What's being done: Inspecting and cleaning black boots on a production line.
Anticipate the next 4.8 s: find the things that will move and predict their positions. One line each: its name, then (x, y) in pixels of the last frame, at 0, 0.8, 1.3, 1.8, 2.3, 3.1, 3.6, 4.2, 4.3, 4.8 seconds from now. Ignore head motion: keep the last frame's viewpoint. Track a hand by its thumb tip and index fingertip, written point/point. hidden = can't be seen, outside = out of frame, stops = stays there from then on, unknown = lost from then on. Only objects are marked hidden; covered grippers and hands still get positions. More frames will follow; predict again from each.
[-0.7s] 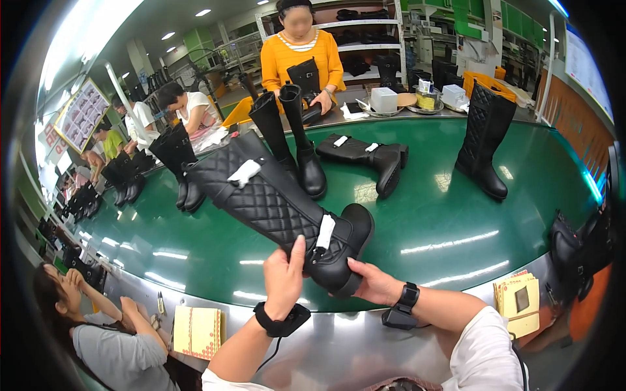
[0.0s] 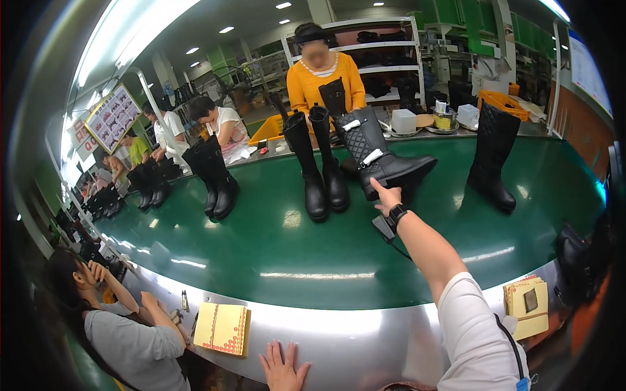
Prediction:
black quilted boot with white-wrapped buckles: (378, 156) (356, 179) stops
left hand: (307, 367)/(291, 345) (307, 358)/(290, 339) (306, 355)/(287, 337) (303, 353)/(285, 336) (293, 353)/(275, 339) (289, 354)/(271, 343) (290, 355)/(270, 342) (285, 351)/(272, 340) (278, 360)/(263, 348) unknown

